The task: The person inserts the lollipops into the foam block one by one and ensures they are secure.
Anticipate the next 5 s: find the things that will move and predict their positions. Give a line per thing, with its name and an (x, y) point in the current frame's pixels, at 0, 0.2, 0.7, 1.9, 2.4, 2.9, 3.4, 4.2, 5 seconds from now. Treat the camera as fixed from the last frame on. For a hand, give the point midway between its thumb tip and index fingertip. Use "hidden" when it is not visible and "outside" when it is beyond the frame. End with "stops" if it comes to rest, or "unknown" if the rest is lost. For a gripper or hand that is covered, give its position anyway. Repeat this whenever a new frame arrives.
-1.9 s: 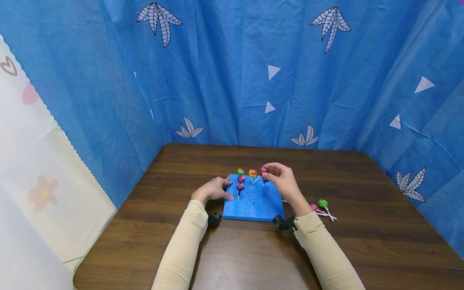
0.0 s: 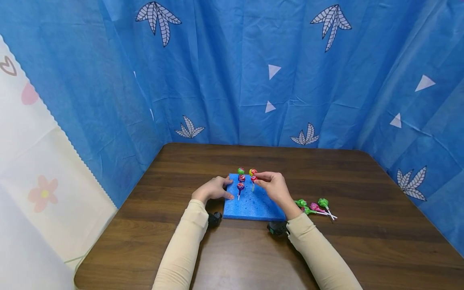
right hand: (254, 179) (254, 180) (254, 181) (256, 180) (268, 172) (285, 171) (295, 186) (300, 202) (301, 204)

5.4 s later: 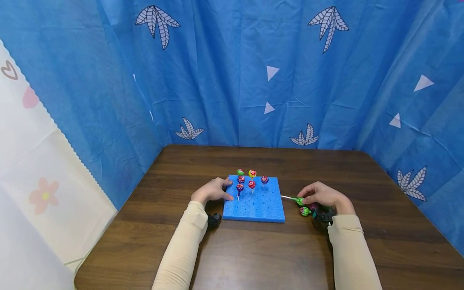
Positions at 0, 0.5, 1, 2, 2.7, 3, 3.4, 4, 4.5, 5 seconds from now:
green lollipop: (300, 201) (299, 197) (295, 193) (287, 190) (283, 185) (281, 183) (278, 182) (270, 180) (265, 180) (262, 180)
right hand: (300, 202) (299, 198) (295, 194) (288, 189) (284, 184) (282, 182) (279, 180) (270, 179) (266, 179) (261, 179)

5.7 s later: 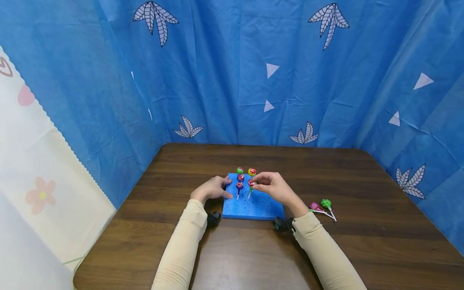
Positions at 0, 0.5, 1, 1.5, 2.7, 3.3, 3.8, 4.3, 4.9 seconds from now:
right hand: (252, 185) (251, 187) (251, 188) (250, 190) (253, 190) (264, 181) (305, 172) (326, 195) (326, 206)

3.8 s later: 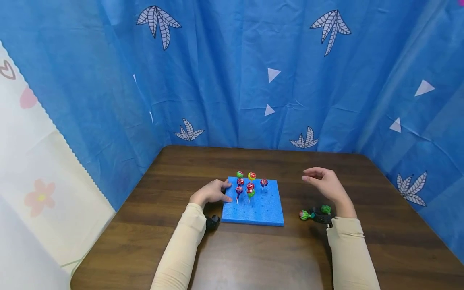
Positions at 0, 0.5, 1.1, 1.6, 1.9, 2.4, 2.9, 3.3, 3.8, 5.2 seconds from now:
green lollipop: (326, 209) (326, 209) (325, 209) (319, 191) (295, 177) (274, 179) (268, 182) (266, 184) (266, 186) (264, 189)
right hand: (304, 177) (326, 200) (325, 211) (317, 190) (295, 178) (273, 181) (268, 183) (267, 186) (266, 187) (265, 190)

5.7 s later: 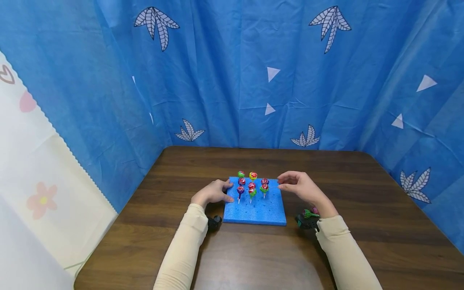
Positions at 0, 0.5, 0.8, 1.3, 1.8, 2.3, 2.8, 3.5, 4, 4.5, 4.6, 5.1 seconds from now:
green lollipop: (307, 213) (307, 213) (305, 214) (305, 212) (293, 193) (282, 183) (267, 190) (267, 194) stops
right hand: (279, 185) (300, 207) (302, 214) (303, 214) (293, 193) (282, 182) (270, 189) (268, 195) (265, 198) (276, 190) (283, 189) (308, 202)

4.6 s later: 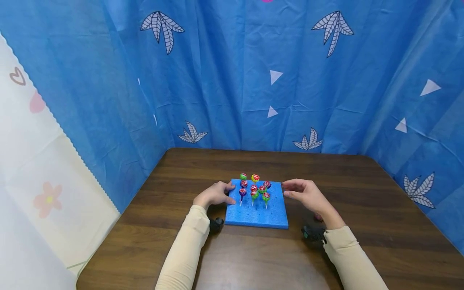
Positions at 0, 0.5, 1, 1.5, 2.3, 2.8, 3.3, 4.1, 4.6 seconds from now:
pink lollipop: (318, 217) (318, 217) (319, 214) (320, 215) (296, 193) (275, 185) (251, 191) (241, 196) (240, 198)
right hand: (285, 191) (310, 205) (317, 214) (319, 219) (296, 194) (275, 187) (250, 192) (240, 197) (239, 199)

